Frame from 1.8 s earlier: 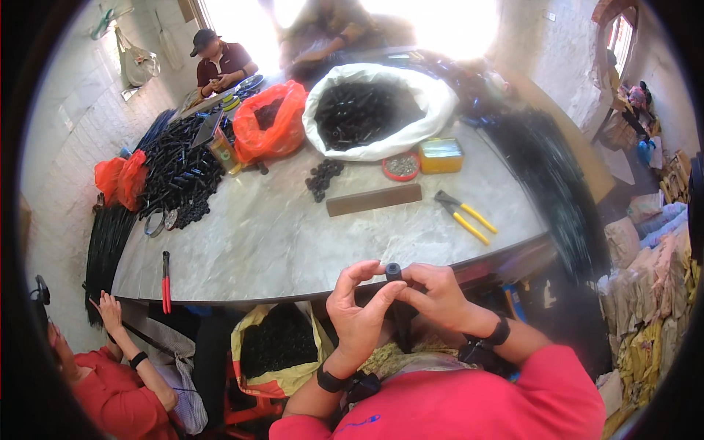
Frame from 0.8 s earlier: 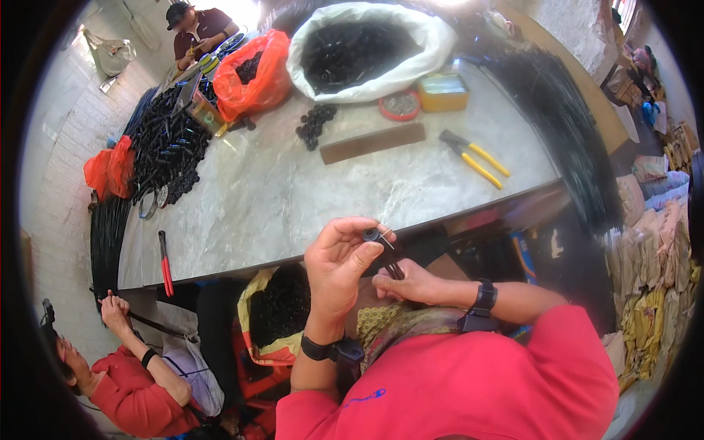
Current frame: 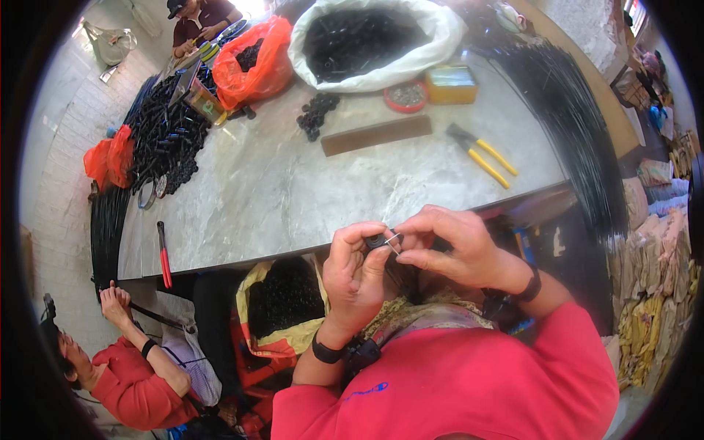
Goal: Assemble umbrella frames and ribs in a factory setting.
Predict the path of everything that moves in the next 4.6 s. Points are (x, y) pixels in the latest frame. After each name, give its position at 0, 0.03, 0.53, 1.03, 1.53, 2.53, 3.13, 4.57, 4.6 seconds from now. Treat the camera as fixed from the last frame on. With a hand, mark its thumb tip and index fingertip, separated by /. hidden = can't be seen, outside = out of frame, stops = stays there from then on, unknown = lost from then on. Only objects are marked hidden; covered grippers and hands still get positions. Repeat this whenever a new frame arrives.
black umbrella rib assembly with hub: (382, 243) (382, 243) (380, 237) (386, 238) (388, 255) (386, 266) (382, 261) (401, 261) (404, 263)
yellow-handled pliers: (480, 152) (480, 152) (480, 152) (474, 145) (509, 156) (434, 258) (426, 244) (454, 266) (456, 268)
left hand: (386, 245)/(377, 229) (386, 245)/(377, 229) (388, 243)/(377, 224) (389, 242)/(381, 223) (391, 261)/(381, 234) (392, 272)/(379, 245) (385, 265)/(371, 243) (406, 271)/(397, 246) (408, 272)/(399, 248)
right hand: (406, 259)/(402, 233) (406, 258)/(403, 234) (407, 245)/(406, 234) (470, 168)/(488, 146) (514, 149)/(494, 165) (452, 284)/(433, 254) (452, 246)/(452, 217) (468, 314)/(475, 282) (468, 314)/(475, 285)

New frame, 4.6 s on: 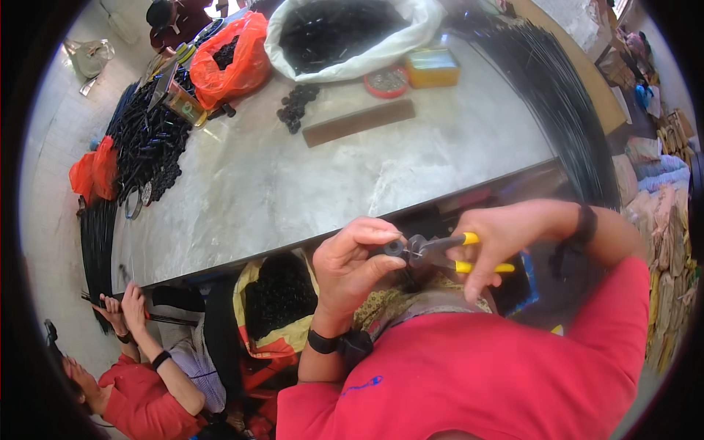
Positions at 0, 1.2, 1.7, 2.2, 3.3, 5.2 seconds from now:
black umbrella rib assembly with hub: (395, 251) (392, 230) (398, 237) (398, 237) (390, 227) (394, 229)
yellow-handled pliers: (449, 252) (439, 231) (449, 243) (455, 248) (443, 237) (436, 233)
left hand: (400, 260)/(389, 235) (396, 237)/(383, 216) (399, 242)/(392, 220) (401, 245)/(396, 220) (395, 236)/(386, 213) (399, 240)/(386, 217)
right hand: (465, 299)/(469, 268) (470, 237)/(458, 199) (472, 267)/(452, 235) (475, 274)/(456, 253) (457, 261)/(442, 220) (453, 251)/(440, 210)

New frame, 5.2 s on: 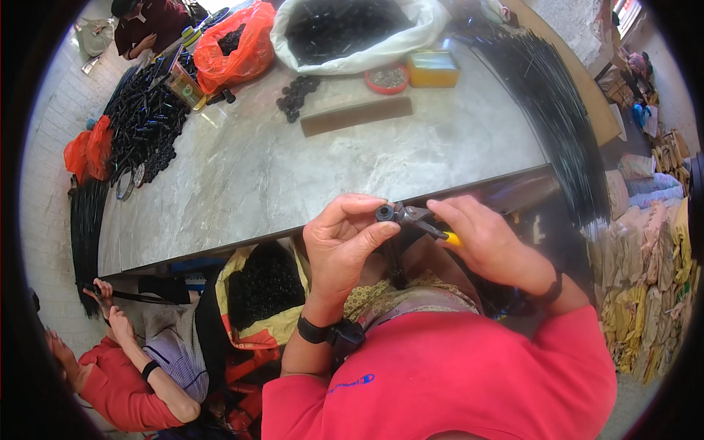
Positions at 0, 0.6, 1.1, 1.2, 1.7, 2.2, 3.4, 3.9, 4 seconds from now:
black umbrella rib assembly with hub: (387, 218) (385, 216) (388, 218) (384, 218) (356, 214) (356, 210) (366, 226) (372, 228) (373, 229)
yellow-handled pliers: (429, 224) (426, 221) (426, 219) (435, 207) (463, 131) (468, 135) stops
small metal fastener: hidden hidden hidden hidden hidden hidden (398, 64) (429, 133) (429, 135)
left hand: (391, 229)/(380, 205) (390, 227)/(378, 204) (388, 227)/(378, 205) (385, 228)/(376, 206) (362, 223)/(348, 204) (362, 221)/(349, 197) (370, 237)/(362, 210) (380, 239)/(367, 213) (380, 238)/(367, 213)
right hand: (444, 245)/(434, 203) (434, 239)/(435, 208) (428, 234)/(439, 208) (433, 227)/(446, 203) (461, 143)/(479, 133) (412, 91)/(416, 89) (405, 61)/(400, 62) (438, 130)/(424, 125) (438, 132)/(425, 128)

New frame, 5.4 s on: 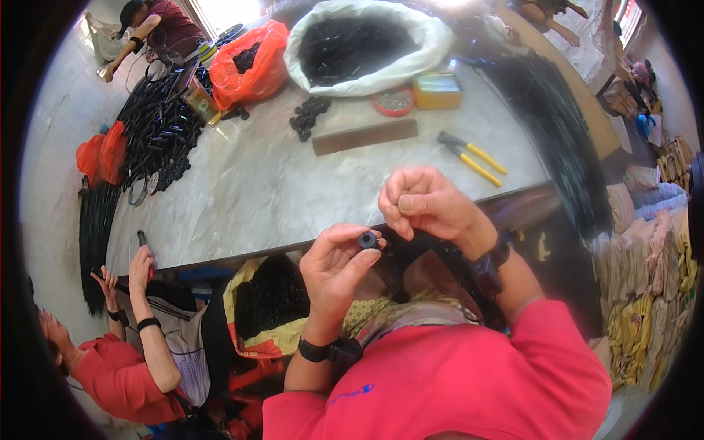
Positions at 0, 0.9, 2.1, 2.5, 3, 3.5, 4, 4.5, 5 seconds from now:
black umbrella rib assembly with hub: (370, 243) (362, 242) (359, 243) (358, 244) (362, 248) (339, 244) (342, 236) (352, 242) (359, 243)
yellow-handled pliers: (470, 156) (470, 156) (470, 156) (470, 156) (470, 156) (470, 156) (437, 199) (403, 246) (410, 242)
small metal fastener: (397, 205) (372, 235) (369, 238) (367, 242) hidden hidden hidden hidden hidden
left hand: (373, 252)/(363, 229) (368, 253)/(356, 230) (367, 254)/(352, 233) (366, 252)/(353, 233) (367, 255)/(358, 234) (340, 247)/(333, 231) (344, 243)/(338, 223) (352, 247)/(344, 226) (359, 247)/(352, 228)
right hand: (404, 199)/(396, 201) (379, 237)/(376, 234) (374, 237)/(373, 237) (370, 242)/(373, 239) (372, 245)/(366, 221) (432, 176)/(448, 152) (450, 216)/(443, 225) (423, 267)/(424, 266) (428, 268)/(424, 256)

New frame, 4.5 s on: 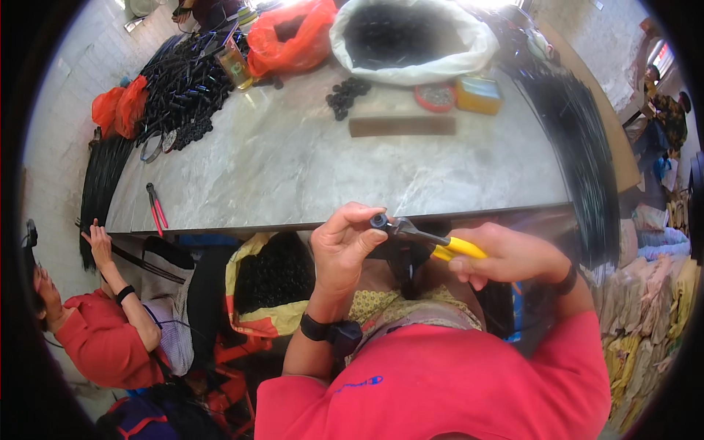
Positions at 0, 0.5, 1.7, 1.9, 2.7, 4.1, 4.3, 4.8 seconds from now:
black umbrella rib assembly with hub: (385, 229) (393, 231) (395, 229) (390, 232) (383, 228) (362, 228) (364, 228) (378, 246)
yellow-handled pliers: (436, 241) (446, 238) (451, 226) (444, 233) (447, 229) (419, 237) (419, 240) (479, 155)
left hand: (384, 234)/(379, 212) (392, 235)/(388, 214) (394, 231)/(390, 211) (389, 236)/(383, 215) (383, 235)/(378, 213) (360, 232)/(355, 211) (363, 233)/(358, 211) (406, 260)/(402, 247)
right hand: (453, 265)/(450, 264) (460, 266)/(453, 254) (475, 249)/(480, 241) (468, 255)/(472, 247) (461, 254)/(463, 249) (422, 261)/(426, 256) (421, 264)/(425, 263) (466, 170)/(481, 167)

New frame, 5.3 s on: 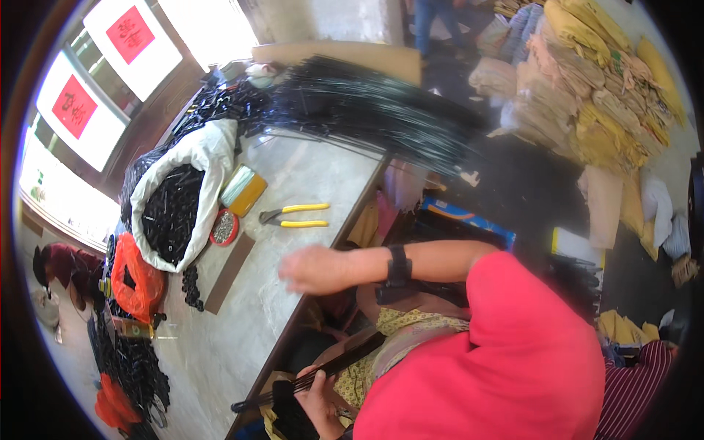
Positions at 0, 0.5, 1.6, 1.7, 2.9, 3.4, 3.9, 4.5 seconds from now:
black umbrella rib assembly with hub: (313, 376) (307, 359) (331, 331) (333, 328) (358, 307) (365, 307) (367, 303) (374, 293)
left hand: (322, 373)/(314, 367) (283, 404)/(281, 398) (322, 425)/(321, 424) (323, 425)/(322, 423) (333, 365)/(313, 351) (347, 370)/(339, 355) (353, 351)/(345, 343) (365, 327)/(363, 324)
right hand: (295, 293)/(290, 278) (325, 316)/(334, 318) (337, 288)/(341, 281) (339, 282)/(343, 276) (376, 271)/(380, 264) (378, 265)/(382, 273) (378, 266)/(378, 272) (380, 270)/(378, 264)

